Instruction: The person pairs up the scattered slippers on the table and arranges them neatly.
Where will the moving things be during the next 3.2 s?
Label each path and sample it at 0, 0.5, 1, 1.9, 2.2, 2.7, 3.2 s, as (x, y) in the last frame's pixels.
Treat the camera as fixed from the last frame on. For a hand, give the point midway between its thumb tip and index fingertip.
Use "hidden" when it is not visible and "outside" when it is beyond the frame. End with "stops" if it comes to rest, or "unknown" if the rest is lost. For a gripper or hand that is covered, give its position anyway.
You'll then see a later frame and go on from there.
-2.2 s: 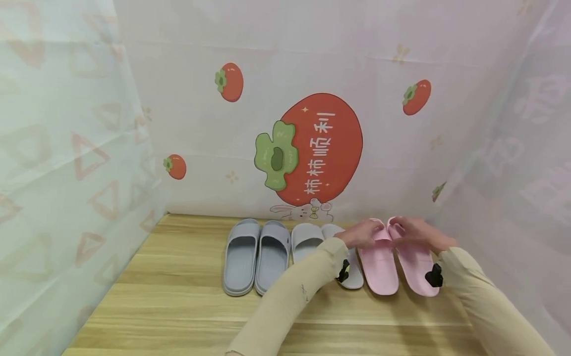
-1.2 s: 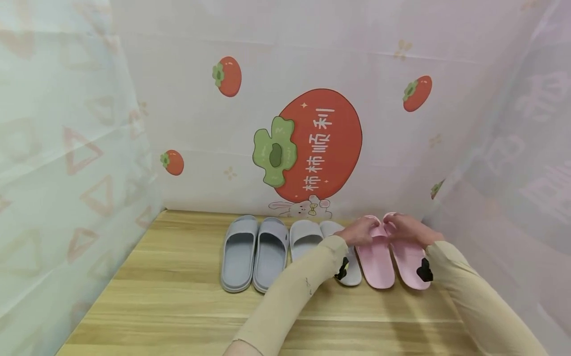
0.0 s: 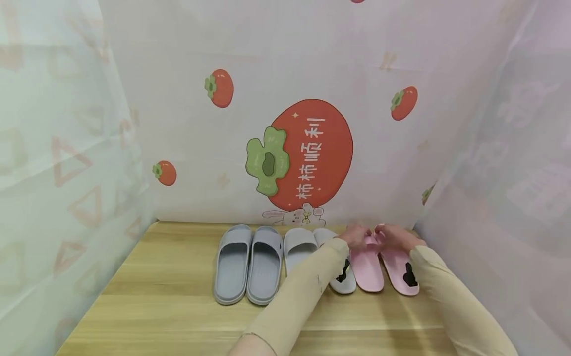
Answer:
left hand: (374, 241) (367, 244) (371, 243) (360, 242) (357, 243) (345, 237) (332, 235)
right hand: (377, 243) (376, 246) (377, 244) (374, 246) (370, 245) (363, 244) (358, 245)

